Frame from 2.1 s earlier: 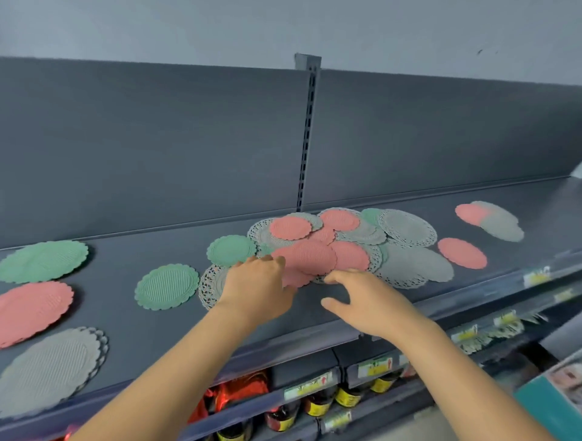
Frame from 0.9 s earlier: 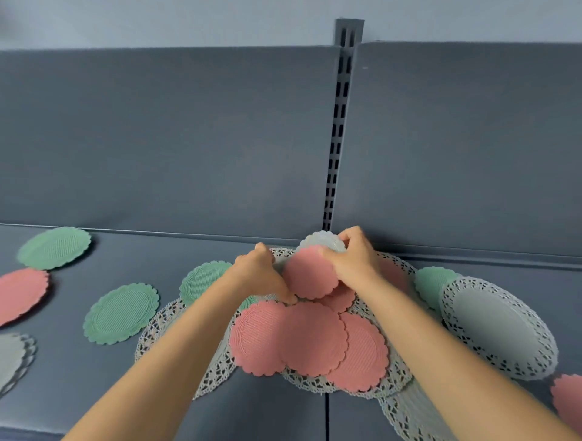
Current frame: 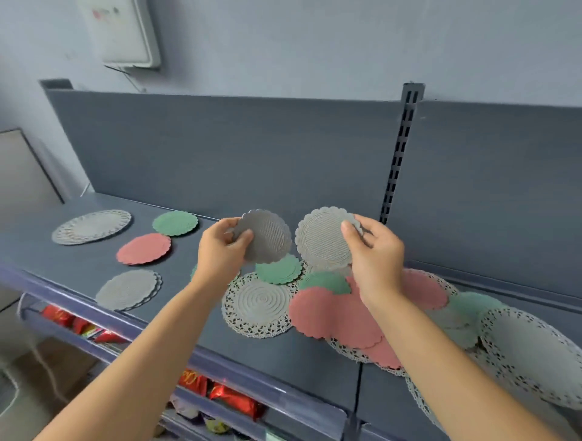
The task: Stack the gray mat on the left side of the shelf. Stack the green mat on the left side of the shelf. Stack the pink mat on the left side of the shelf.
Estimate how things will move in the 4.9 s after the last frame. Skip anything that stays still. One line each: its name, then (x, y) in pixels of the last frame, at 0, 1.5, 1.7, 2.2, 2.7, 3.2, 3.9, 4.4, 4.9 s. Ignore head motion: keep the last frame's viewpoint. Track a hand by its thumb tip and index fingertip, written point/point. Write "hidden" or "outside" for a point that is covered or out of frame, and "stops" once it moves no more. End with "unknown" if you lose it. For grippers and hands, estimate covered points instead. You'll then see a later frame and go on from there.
small gray scalloped mat: (264, 235) (133, 292) (130, 292) (144, 286) hidden hidden hidden hidden hidden
small gray scalloped mat: (327, 238) (140, 293) (140, 294) (152, 288) stops
green scalloped mat: (213, 271) (213, 271) (213, 271) (213, 271) (213, 275) (195, 216) (172, 223) hidden hidden
green scalloped mat: (278, 268) (278, 268) (278, 268) (278, 268) (272, 265) (282, 272) (174, 224) stops
left hand: (249, 233)/(245, 223) (126, 300)/(155, 272) (123, 300)/(145, 272) (139, 287)/(172, 264) (211, 281)/(224, 254) (193, 214)/(197, 204) (159, 201)/(171, 201) (211, 213)/(224, 203) (345, 339)/(356, 311)
right hand: (346, 223)/(349, 214) (121, 304)/(157, 276) (117, 306)/(159, 286) (145, 284)/(175, 266) (249, 267)/(271, 253) (252, 274)/(288, 247) (178, 217)/(186, 208) (223, 231)/(235, 223) (369, 375)/(386, 355)

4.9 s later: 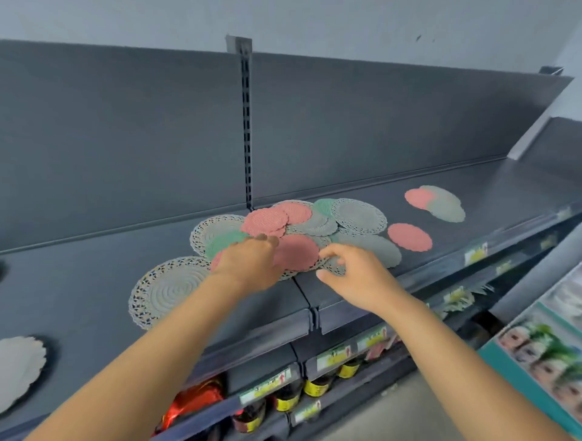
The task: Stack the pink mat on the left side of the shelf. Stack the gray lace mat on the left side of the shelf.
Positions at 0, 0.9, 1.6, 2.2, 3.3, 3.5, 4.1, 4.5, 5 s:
pink scalloped mat: (282, 253) (274, 247) outside outside hidden hidden hidden hidden hidden
pink scalloped mat: (300, 252) (295, 245) (112, 318) outside outside stops
left hand: (282, 263)/(274, 242) (288, 257)/(275, 237) outside outside (151, 268)/(155, 233) (289, 282)/(275, 253) (390, 231)/(369, 211) (384, 224)/(344, 197) (369, 198)/(360, 185)
right hand: (316, 268)/(315, 251) (301, 258)/(290, 223) (130, 301)/(131, 293) outside (167, 290)/(190, 243) (299, 294)/(313, 253) (423, 242)/(422, 221) (383, 215)/(379, 194) (365, 194)/(363, 187)

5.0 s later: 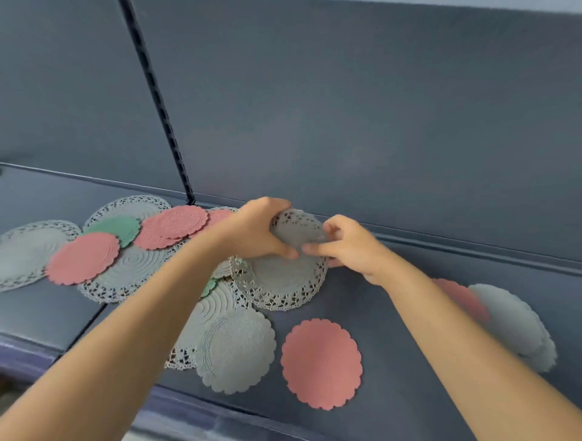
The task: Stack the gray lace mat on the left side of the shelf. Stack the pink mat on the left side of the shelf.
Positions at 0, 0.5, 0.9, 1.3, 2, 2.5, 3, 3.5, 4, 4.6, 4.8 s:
gray lace mat: (282, 259) (105, 249) outside outside outside outside outside stops
left hand: (298, 256)/(287, 230) (60, 265)/(24, 238) outside outside outside outside outside outside (101, 280)/(126, 251) (186, 241)/(171, 202) (159, 211)/(160, 200)
right hand: (299, 247)/(317, 235) (128, 241)/(139, 199) outside outside outside outside outside outside (24, 350)/(77, 313) (204, 222)/(232, 213) (211, 224)/(240, 216)

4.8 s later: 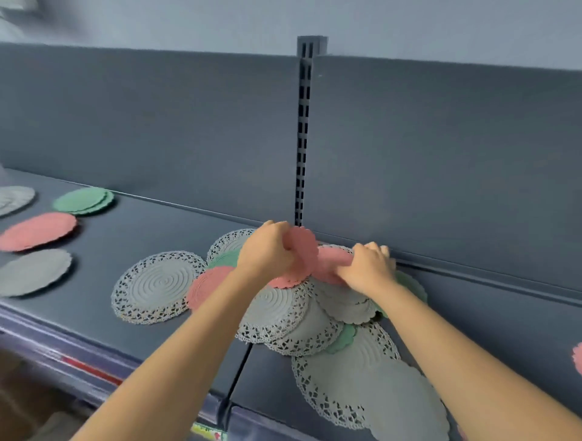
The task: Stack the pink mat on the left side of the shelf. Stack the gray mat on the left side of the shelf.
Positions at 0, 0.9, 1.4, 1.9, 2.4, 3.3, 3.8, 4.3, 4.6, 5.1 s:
pink scalloped mat: (296, 252) (239, 254) outside (17, 227) (44, 234) hidden hidden hidden hidden hidden
pink scalloped mat: (333, 265) (303, 247) (116, 262) (70, 214) (46, 227) (31, 231) stops
small gray scalloped mat: (341, 288) (341, 288) (341, 288) (341, 288) (341, 288) (341, 288) (341, 288) (352, 284) (347, 276) (289, 251)
small gray scalloped mat: (348, 302) (348, 302) (348, 302) (348, 302) (348, 302) (348, 302) (348, 302) (347, 302) (347, 297) (347, 276)
left hand: (290, 250)/(286, 238) (227, 259)/(214, 236) outside outside (11, 217)/(32, 212) (43, 266)/(93, 239) (278, 330)/(287, 303) (342, 293)/(345, 261) (345, 289)/(331, 268) (290, 254)/(280, 246)
right hand: (331, 263)/(352, 255) (311, 237)/(312, 219) (112, 237)/(104, 231) (73, 207)/(78, 196) (45, 219)/(48, 201) (73, 294)/(111, 272) (296, 408)/(328, 372) (325, 315)/(365, 286) (333, 320)/(358, 270) (338, 267)/(353, 252)

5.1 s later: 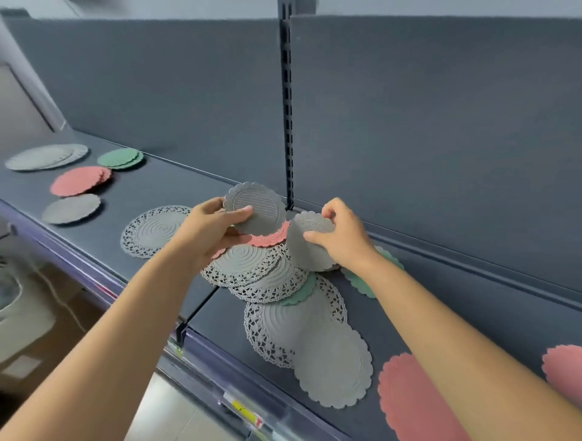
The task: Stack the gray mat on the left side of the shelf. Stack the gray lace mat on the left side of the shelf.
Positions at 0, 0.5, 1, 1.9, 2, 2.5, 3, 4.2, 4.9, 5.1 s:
small gray scalloped mat: (255, 208) (42, 216) outside (47, 202) (37, 201) hidden hidden hidden hidden hidden
small gray scalloped mat: (314, 241) (145, 227) (38, 195) (72, 196) (76, 207) stops
gray lace mat: (159, 231) (159, 231) (159, 231) (159, 231) (159, 231) (159, 231) (159, 232) (34, 160) stops
left hand: (254, 210)/(250, 205) (35, 222)/(30, 203) outside (32, 207)/(72, 179) (18, 202)/(64, 178) (48, 211)/(86, 186) (149, 230)/(161, 204) (27, 153)/(10, 152) (65, 144)/(82, 129) (106, 211)/(134, 186)
right hand: (304, 231)/(322, 218) (132, 212)/(133, 200) (28, 180)/(21, 165) (66, 199)/(79, 183) (70, 206)/(89, 188) (73, 213)/(94, 200) (135, 248)/(155, 229) (48, 146)/(52, 143) (78, 157)/(97, 145) (107, 220)/(128, 179)

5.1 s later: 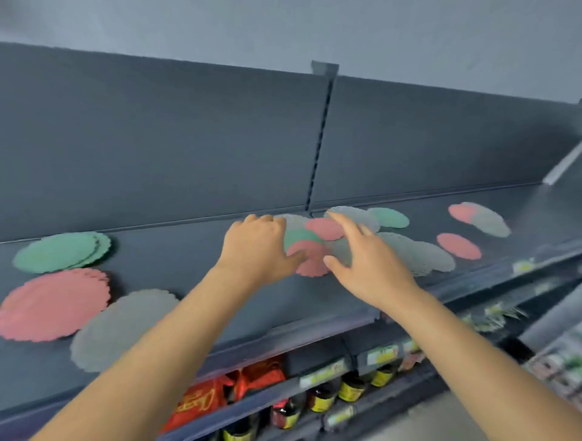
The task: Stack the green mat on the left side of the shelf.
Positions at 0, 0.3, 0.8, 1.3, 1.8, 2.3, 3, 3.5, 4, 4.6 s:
green scalloped mat: (387, 217) (387, 217) (394, 219) (403, 220) (456, 200) (404, 211) (88, 337) outside (59, 247) (38, 246)
pink scalloped mat: (462, 213) (462, 213) (462, 213) (462, 213) (458, 219) (409, 199) (198, 262) (79, 289) (93, 296) (67, 305)
left hand: (310, 247)/(281, 227) (408, 251)/(374, 234) (400, 218)/(380, 207) (418, 220)/(410, 205) (459, 191)/(456, 185) (409, 205)/(404, 203) (77, 352)/(47, 349) outside (44, 240)/(15, 237) (30, 243)/(19, 225)
right hand: (325, 251)/(330, 206) (430, 259)/(431, 233) (419, 226)/(417, 212) (445, 214)/(437, 202) (474, 206)/(466, 200) (430, 191)/(427, 176) (215, 257)/(209, 235) (90, 283)/(59, 252) (78, 292)/(84, 260) (34, 297)/(74, 267)

